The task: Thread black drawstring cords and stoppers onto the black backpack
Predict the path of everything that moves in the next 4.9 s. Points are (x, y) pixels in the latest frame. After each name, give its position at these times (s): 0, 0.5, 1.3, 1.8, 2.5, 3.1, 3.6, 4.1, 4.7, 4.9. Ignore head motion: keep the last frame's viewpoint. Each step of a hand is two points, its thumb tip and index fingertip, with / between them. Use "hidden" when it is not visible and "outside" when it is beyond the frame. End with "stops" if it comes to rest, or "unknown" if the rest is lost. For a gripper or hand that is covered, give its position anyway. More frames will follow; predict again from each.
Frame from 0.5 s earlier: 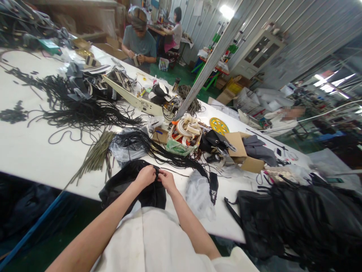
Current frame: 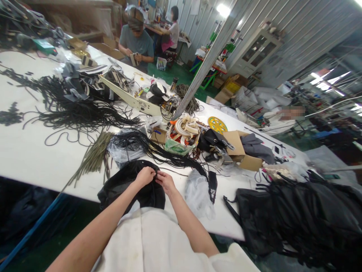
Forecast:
black drawstring cord: (155, 175) (176, 171) (184, 172) (168, 167) (156, 163) (156, 162) (155, 161) (152, 159) (138, 148) (135, 153)
left hand: (158, 174)/(155, 172) (148, 169)/(144, 162) (154, 181)/(152, 176) (159, 178)/(156, 172) (154, 166)/(152, 167) (153, 166)/(151, 167) (155, 164)/(153, 165) (153, 158)/(150, 162) (129, 145)/(130, 148) (123, 153)/(124, 156)
right hand: (155, 173)/(157, 172) (197, 163)/(194, 165) (213, 165)/(212, 165) (167, 155)/(168, 157) (153, 161)/(155, 162) (153, 161)/(155, 162) (154, 161)/(153, 162) (155, 160)/(151, 159) (144, 151)/(142, 150) (142, 152)/(140, 152)

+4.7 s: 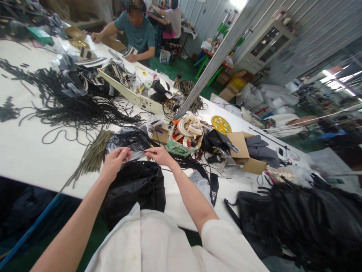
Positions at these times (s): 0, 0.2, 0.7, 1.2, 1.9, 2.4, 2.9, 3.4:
black drawstring cord: (138, 152) (135, 156) (139, 158) (147, 161) (144, 163) stops
left hand: (128, 149)/(130, 151) (122, 157)/(124, 159) (132, 163)/(134, 159) (148, 163)/(147, 161) (145, 164)/(143, 163) (146, 165)/(143, 164) (146, 161)/(144, 160) (145, 161)/(143, 162)
right hand: (145, 155)/(143, 153) (143, 156)/(141, 155) (145, 157)/(144, 159) (147, 161)/(146, 163) (146, 168)/(147, 168) (146, 169)/(147, 169) (145, 169)/(146, 169) (144, 169)/(149, 162)

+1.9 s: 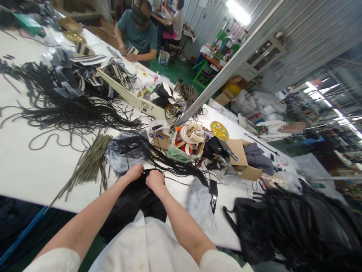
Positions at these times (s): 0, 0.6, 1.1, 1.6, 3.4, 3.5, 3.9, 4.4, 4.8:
black backpack: (135, 201) (134, 202) (134, 202) (134, 204) (131, 201) (129, 200) (131, 200) (133, 205) (134, 210)
black drawstring cord: (145, 172) (145, 173) (144, 175) (146, 175) (130, 160) (128, 158) (127, 166) (128, 172) (131, 176)
left hand: (146, 173)/(143, 171) (147, 174)/(144, 173) (148, 170)/(145, 168) (147, 170)/(144, 171) (128, 153)/(126, 152) (125, 155)/(123, 155) (125, 159)/(122, 158) unknown

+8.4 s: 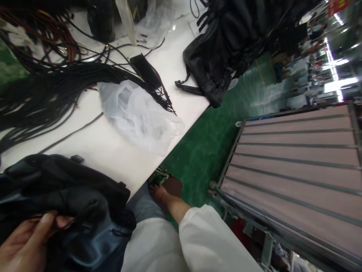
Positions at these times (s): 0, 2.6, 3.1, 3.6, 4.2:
black drawstring cord: hidden (76, 226) (85, 227) (95, 228) outside
right hand: (149, 196)/(150, 192) (76, 237)/(70, 230) unknown

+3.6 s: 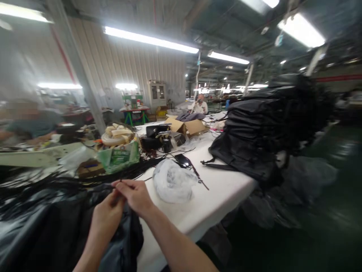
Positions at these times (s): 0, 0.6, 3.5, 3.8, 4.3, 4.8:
black drawstring cord: (118, 185) (89, 204) hidden (113, 211) (89, 229) (101, 202)
small black cord stopper: hidden hidden hidden (29, 189) (70, 201) (91, 204)
right hand: (113, 187)/(109, 187) (92, 208)/(87, 214) unknown

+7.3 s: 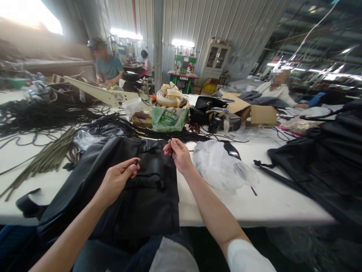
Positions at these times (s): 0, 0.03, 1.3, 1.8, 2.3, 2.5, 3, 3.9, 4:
black drawstring cord: (169, 153) (169, 152) (157, 158) (157, 151) (155, 156) (156, 154) (154, 156) (153, 159) (153, 159)
small black cord stopper: (136, 162) (137, 162) (152, 162) (152, 158) stops
left hand: (138, 164)/(140, 159) (139, 164)/(140, 159) (154, 160)/(157, 159) (153, 159)/(154, 156) (153, 159)/(152, 155) stops
right hand: (171, 140)/(169, 143) (173, 139)/(170, 142) (157, 159)/(152, 159) (158, 153)/(153, 148) (157, 154)/(155, 155) (157, 155)/(155, 155) (154, 156)/(154, 156) (152, 158)/(153, 160) (151, 158)/(153, 160)

